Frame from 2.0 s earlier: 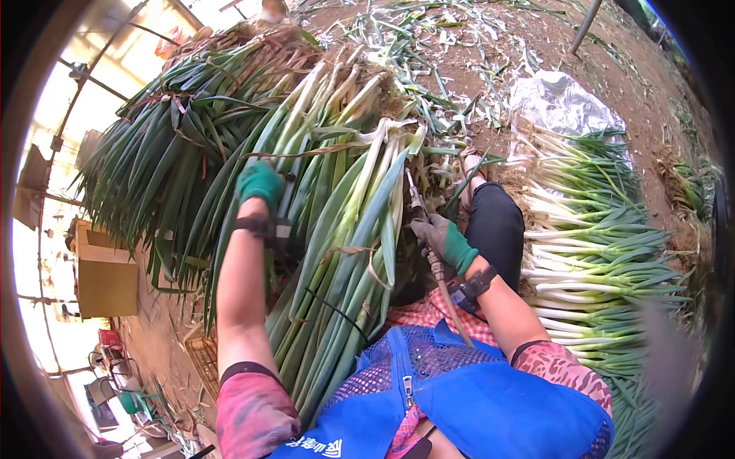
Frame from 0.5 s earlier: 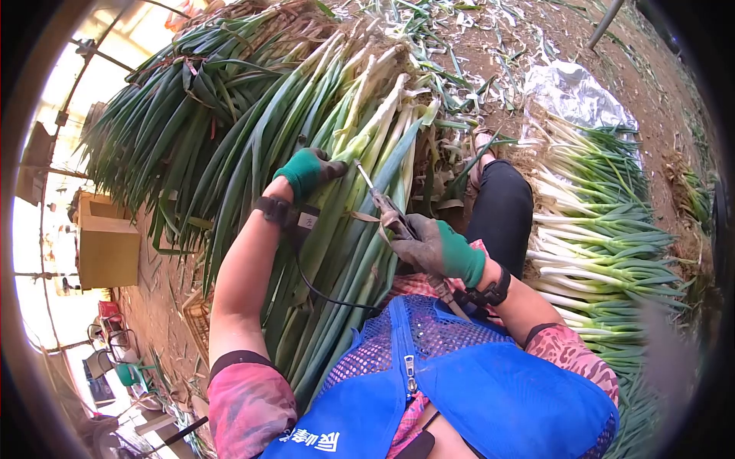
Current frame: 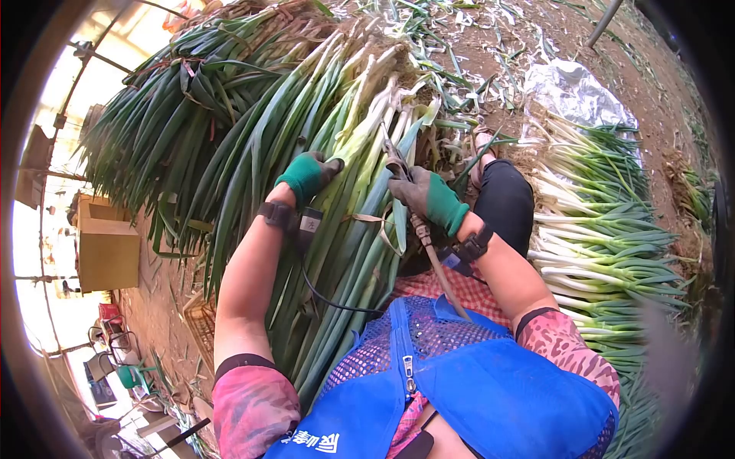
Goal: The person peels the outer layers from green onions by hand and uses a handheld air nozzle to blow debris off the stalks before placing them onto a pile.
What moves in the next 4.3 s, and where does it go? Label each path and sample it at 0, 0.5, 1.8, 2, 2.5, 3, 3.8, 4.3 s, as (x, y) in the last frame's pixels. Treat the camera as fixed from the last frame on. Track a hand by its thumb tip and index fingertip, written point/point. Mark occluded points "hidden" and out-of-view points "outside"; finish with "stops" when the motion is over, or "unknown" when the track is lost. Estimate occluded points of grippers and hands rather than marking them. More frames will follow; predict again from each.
air nozzle with hose: (399, 170) (401, 120) (422, 175) (419, 180) (380, 186) (369, 120) (449, 163) hidden
single long green onion: hidden hidden (343, 132) (343, 132) (341, 148) (340, 150) (294, 145) (279, 173)
small bunch of green onions: (348, 161) (345, 168) (361, 174) (353, 168) (368, 169) stops
left hand: (341, 162)/(326, 171) (335, 164)/(321, 159) (347, 167)/(333, 168) (331, 151)/(331, 156) (339, 172)/(334, 170) (339, 180)/(333, 176) (291, 172)/(300, 170) (237, 210)/(261, 206)
right hand: (393, 182)/(406, 189) (394, 138)/(400, 146) (421, 189)/(421, 198) (414, 201)/(415, 199) (385, 212)/(396, 210) (365, 136)/(374, 138) (439, 176)/(439, 173) (475, 67)/(461, 66)

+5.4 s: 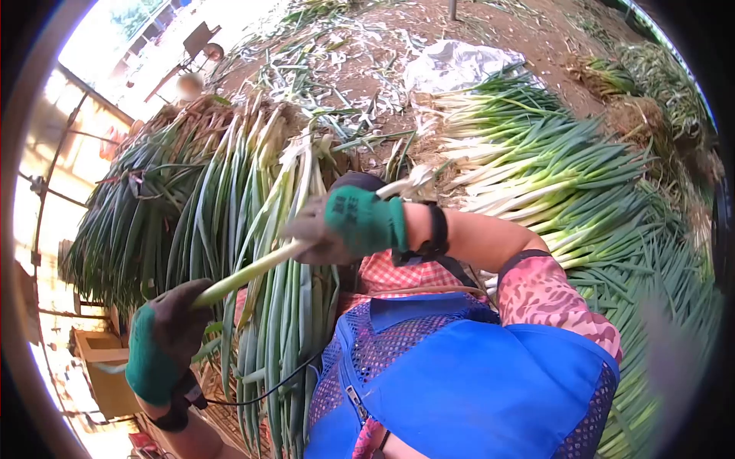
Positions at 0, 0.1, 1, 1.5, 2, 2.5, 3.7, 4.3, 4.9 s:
single long green onion: (255, 271) (268, 249) (470, 104) (470, 104) (470, 104) (470, 104) hidden hidden hidden
small bunch of green onions: (281, 204) (281, 204) (281, 204) (290, 199) (265, 209) (237, 218) (155, 279) (104, 315) (126, 294)
leafy green onion: hidden hidden hidden hidden hidden hidden (260, 231) (258, 215) (239, 193)
left hand: (195, 316)/(194, 288) (178, 309)/(175, 277) (84, 364)/(85, 356) (301, 213)/(269, 202) (262, 240)/(262, 227) (241, 235)/(236, 235) (145, 254)/(157, 254) (88, 298)/(94, 290) (124, 273)/(126, 277)
right hand: (303, 255)/(284, 232) (324, 236)/(317, 228) (424, 147)/(423, 149) (380, 175)/(378, 176) (282, 193)/(285, 194) (270, 179)/(271, 174) (270, 210)/(270, 209) (271, 192)/(267, 192) (272, 130)/(268, 131)

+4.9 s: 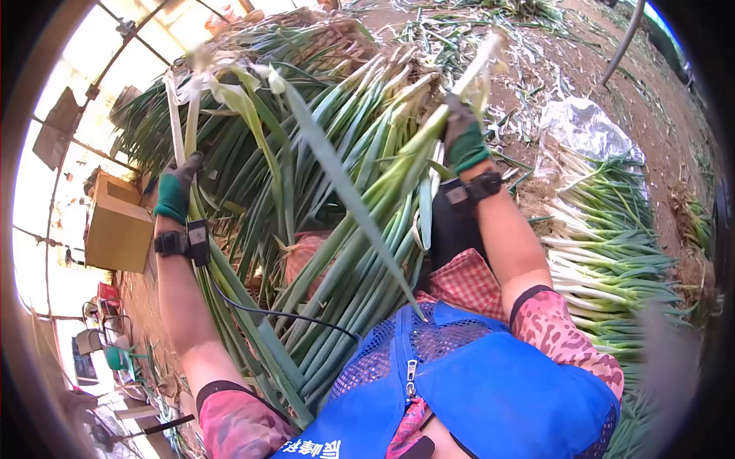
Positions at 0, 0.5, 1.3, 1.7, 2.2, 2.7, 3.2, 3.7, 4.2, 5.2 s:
small bunch of green onions: (187, 178) (135, 207) (321, 164) (312, 180) (309, 252) (321, 254) (288, 265) (306, 249) (320, 253) (311, 231)
leafy green onion: (411, 158) (514, 137) (605, 176) (605, 176) hidden hidden hidden hidden hidden hidden
handful of onion skins and leaves: hidden hidden (432, 73) (392, 67) (497, 82) (409, 114) (491, 66) (426, 133) (430, 145) (522, 239)
left hand: (196, 155)/(194, 159) (134, 182)/(137, 187) (350, 185)/(342, 167) (338, 211)/(341, 185) (312, 291)/(318, 271) (332, 289)/(339, 262) (297, 295)/(303, 276) (318, 277)/(321, 253) (328, 277)/(327, 250) (322, 242)/(321, 235)
right hand: (445, 103)/(437, 100) (551, 109)/(544, 112) (441, 70)/(440, 57) (364, 102)/(361, 82) (520, 50)/(523, 52) (400, 137)/(394, 131) (508, 71)/(504, 64) (413, 129)/(402, 118) (422, 143)/(414, 139) (526, 254)/(523, 245)

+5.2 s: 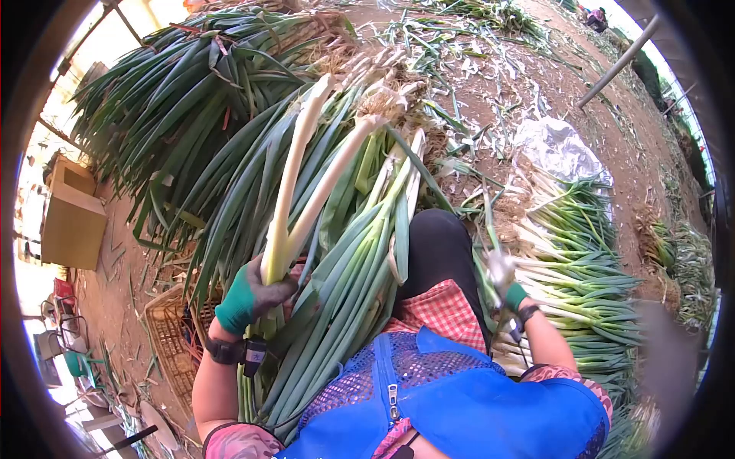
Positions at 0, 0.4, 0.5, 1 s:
small bunch of green onions: (278, 255) (285, 255) (284, 259) (311, 219)
handful of onion skins and leaves: (494, 262) (504, 105) (478, 55) hidden
left hand: (299, 281)/(295, 269) (301, 283)/(298, 272) (303, 284)/(299, 269) (331, 267)/(329, 229)
right hand: (496, 277)/(494, 268) (510, 110)/(512, 107) (494, 42)/(508, 26) (321, 169)/(286, 160)

